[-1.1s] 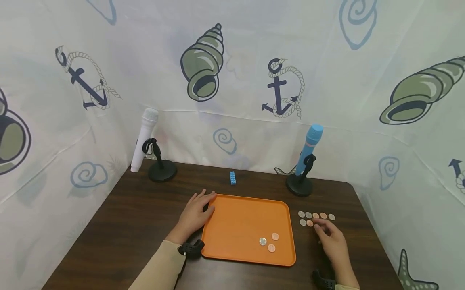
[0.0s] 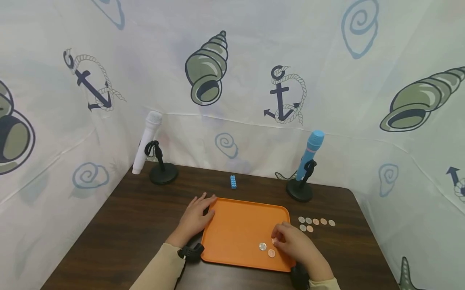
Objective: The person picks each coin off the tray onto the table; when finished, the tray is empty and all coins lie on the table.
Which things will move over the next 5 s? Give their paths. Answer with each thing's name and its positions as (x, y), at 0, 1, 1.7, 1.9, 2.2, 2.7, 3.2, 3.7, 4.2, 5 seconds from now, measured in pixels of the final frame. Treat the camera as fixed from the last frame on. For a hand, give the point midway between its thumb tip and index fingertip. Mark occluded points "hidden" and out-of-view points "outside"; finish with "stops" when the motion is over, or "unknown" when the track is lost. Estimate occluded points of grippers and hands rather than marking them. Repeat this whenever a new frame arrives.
copper-tinted coin: (274, 241) (290, 232) (322, 232) (318, 234) stops
right hand: (267, 241) (284, 233) (317, 230) (314, 232) (312, 233) (318, 230) (282, 239) (260, 255) (260, 256) (264, 246)

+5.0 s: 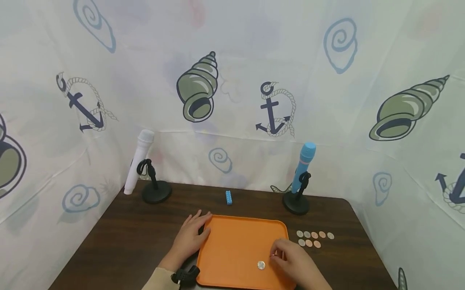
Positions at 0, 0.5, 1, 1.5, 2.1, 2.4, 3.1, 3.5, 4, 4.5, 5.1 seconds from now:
copper-tinted coin: (273, 255) (299, 235) (327, 239) (326, 243) stops
shiny silver coin: (261, 265) (261, 265) (261, 265) (261, 265) (261, 265) (261, 265) (260, 262) (261, 265) (260, 263) (265, 258) (328, 236)
right hand: (264, 258) (295, 236) (322, 239) (320, 243) (323, 241) (317, 236) (252, 262) (257, 262) (255, 259) (260, 257) (318, 232)

